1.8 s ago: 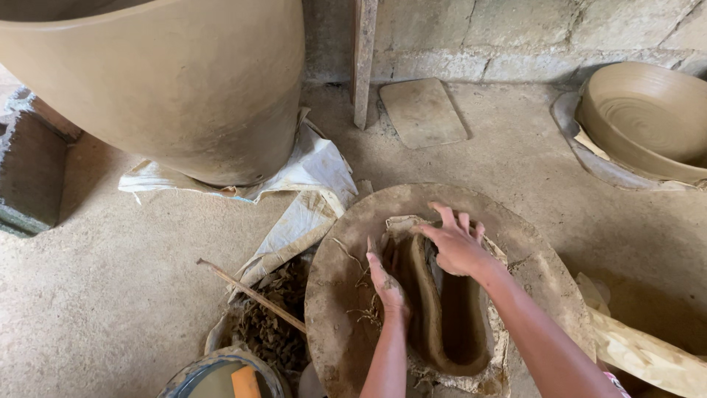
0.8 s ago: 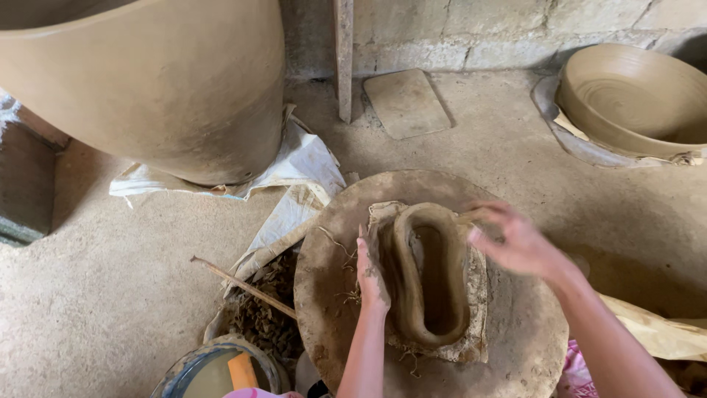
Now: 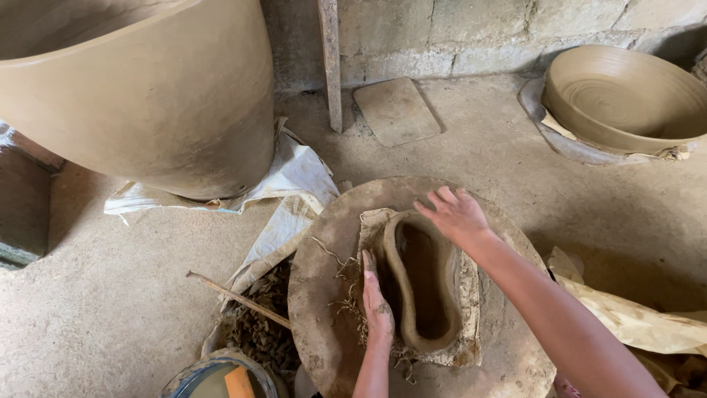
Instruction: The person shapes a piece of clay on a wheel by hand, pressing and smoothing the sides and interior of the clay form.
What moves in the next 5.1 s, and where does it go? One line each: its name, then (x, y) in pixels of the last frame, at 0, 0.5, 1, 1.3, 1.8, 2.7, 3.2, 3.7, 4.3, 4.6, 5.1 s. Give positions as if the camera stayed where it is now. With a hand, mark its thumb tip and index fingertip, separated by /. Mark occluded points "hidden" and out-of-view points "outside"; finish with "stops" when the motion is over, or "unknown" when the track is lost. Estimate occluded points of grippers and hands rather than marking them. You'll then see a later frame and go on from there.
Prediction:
left hand: (367, 271)/(364, 251) (366, 271)/(363, 253) (367, 269)/(363, 251) (366, 270)/(363, 251) (364, 273)/(363, 253) (354, 261)/(355, 248) (349, 291)/(359, 277) (356, 285)/(361, 266) stops
right hand: (459, 221)/(418, 200) (439, 248)/(427, 215) (470, 272)/(456, 235) (483, 257)/(456, 232) (464, 203)/(462, 197) (490, 227)/(485, 229) (474, 223)/(483, 214) (461, 210)/(479, 220) (473, 227)/(474, 237) (483, 228)/(484, 250) (470, 233)/(471, 228)

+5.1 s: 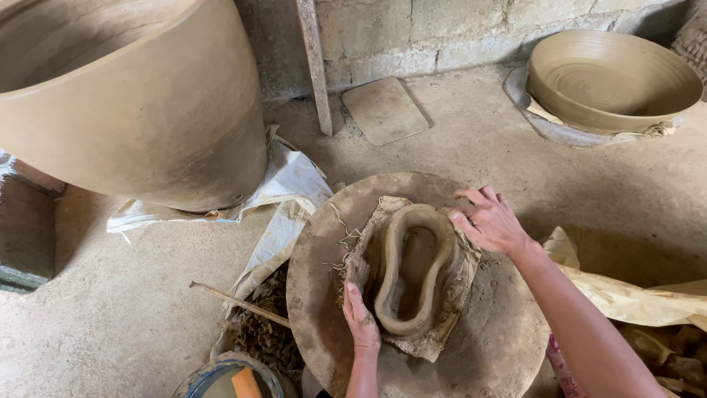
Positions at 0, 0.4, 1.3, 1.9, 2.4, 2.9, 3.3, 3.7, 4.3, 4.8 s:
left hand: (350, 282)/(350, 262) (352, 284)/(353, 263) (414, 240)/(416, 208) (426, 238)/(429, 224) (421, 230)/(427, 198) (421, 226)/(422, 193) (442, 213)/(410, 192) (376, 260)/(364, 252) (414, 249)/(417, 249) (422, 245)/(422, 250)
right hand: (452, 219)/(455, 215) (453, 205)/(452, 217) (480, 228)/(452, 206) (477, 227)/(445, 202) (485, 217)/(443, 204) (482, 213)/(446, 207) (476, 217)/(450, 204) (466, 243)/(454, 221) (456, 318)/(436, 298) (451, 258)/(455, 238)

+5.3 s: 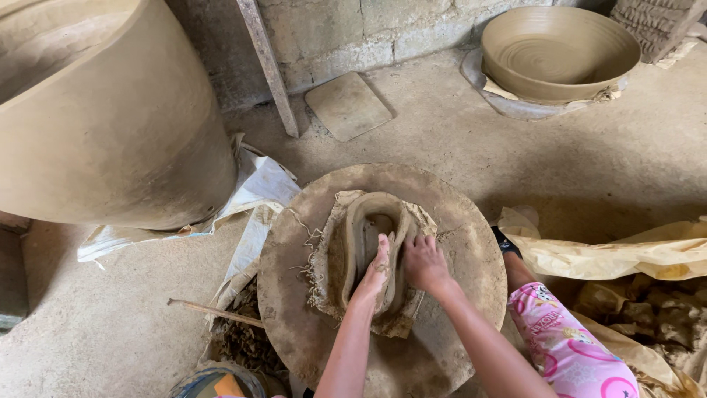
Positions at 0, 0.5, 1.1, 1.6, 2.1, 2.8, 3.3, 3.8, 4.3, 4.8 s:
left hand: (381, 235)/(385, 244) (380, 238)/(384, 242) (382, 237)/(389, 244) (382, 238)/(387, 241) (363, 240)/(359, 228) (327, 277)/(343, 263) (328, 277)/(342, 262) (332, 281)/(343, 267) (337, 289)/(348, 268) (350, 295)/(349, 273)
right hand: (418, 265)/(410, 231) (442, 271)/(421, 252) (427, 245)/(417, 227) (419, 262)/(414, 245) (428, 291)/(413, 280) (437, 237)/(417, 219) (428, 250)/(416, 232) (419, 283)/(406, 259) (426, 232)/(410, 217) (427, 272)/(404, 250)

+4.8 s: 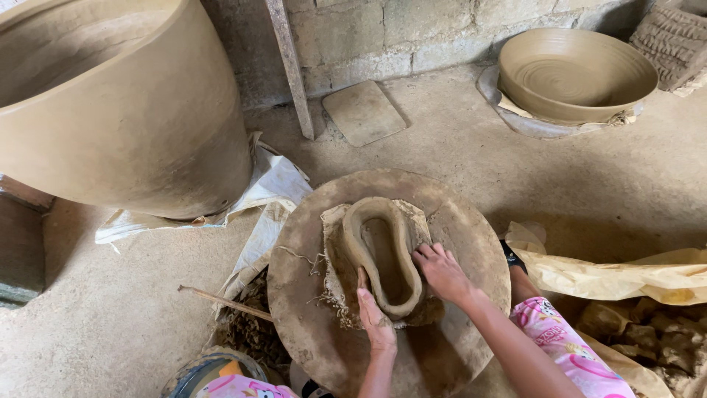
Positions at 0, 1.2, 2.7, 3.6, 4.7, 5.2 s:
oval clay form: (382, 258) (386, 255) (391, 257) (394, 253) stops
frayed clay-stained mat: (381, 265) (384, 266) (391, 268) (396, 261) (398, 265) (399, 273)
left hand: (361, 288)/(361, 269) (384, 290)/(355, 277) (312, 254)/(323, 236) (358, 298)/(360, 283) (391, 330)/(374, 309) (401, 362)/(375, 331)
right hand: (435, 273)/(415, 251) (467, 242)/(489, 230) (419, 289)/(418, 271) (408, 328)/(422, 309) (433, 314)/(449, 287) (471, 282)/(464, 256)

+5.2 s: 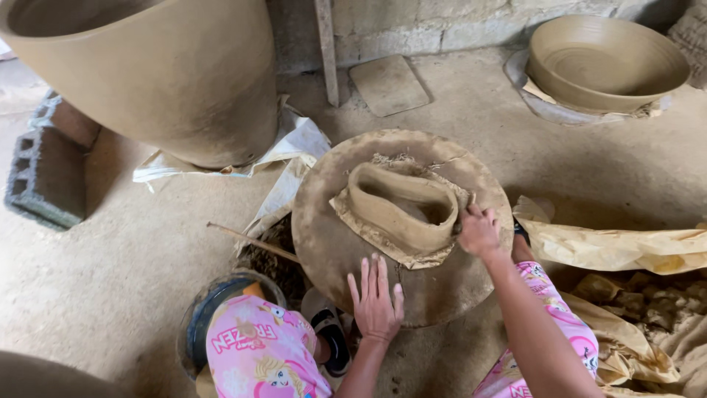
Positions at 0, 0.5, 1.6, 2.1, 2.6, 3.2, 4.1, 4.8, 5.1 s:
left hand: (395, 283)/(376, 256) (427, 282)/(403, 259) (372, 244)/(342, 237) (366, 254)/(339, 249) (399, 177)/(389, 182) (413, 187)/(408, 195) (409, 188)/(402, 193) (414, 188)/(399, 197) (416, 192)/(404, 202)
right hand: (466, 233)/(463, 211) (454, 234)/(454, 217) (452, 215)/(443, 194) (414, 248)/(411, 234) (449, 216)/(460, 209) (434, 192)/(437, 199) (443, 196)/(431, 180) (459, 243)/(431, 227) (445, 190)/(429, 174)

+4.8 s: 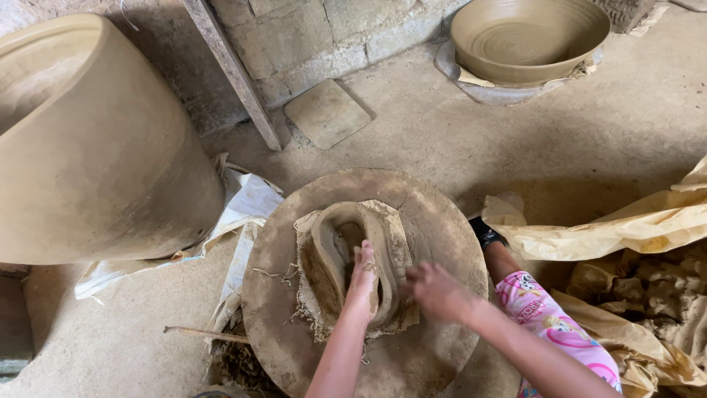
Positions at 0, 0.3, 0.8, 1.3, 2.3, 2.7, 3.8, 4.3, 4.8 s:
frayed clay-stained mat: (357, 272) (357, 272) (357, 272) (357, 272) (350, 269) (359, 258) (358, 262) stops
left hand: (365, 242)/(357, 248) (369, 247)/(363, 252) (321, 254)/(324, 249) (302, 334)/(270, 323) (376, 348)/(339, 332) (306, 300)/(286, 276) (376, 230)/(378, 263) (360, 227)/(369, 257) (271, 306)/(261, 291)
right hand: (433, 289)/(398, 276) (402, 230)/(381, 214) (410, 252)/(391, 231) (419, 314)/(414, 303) (420, 295)/(421, 265) (428, 276)/(424, 252) (393, 271)/(403, 255) (381, 304)/(380, 279) (405, 257)/(401, 237)

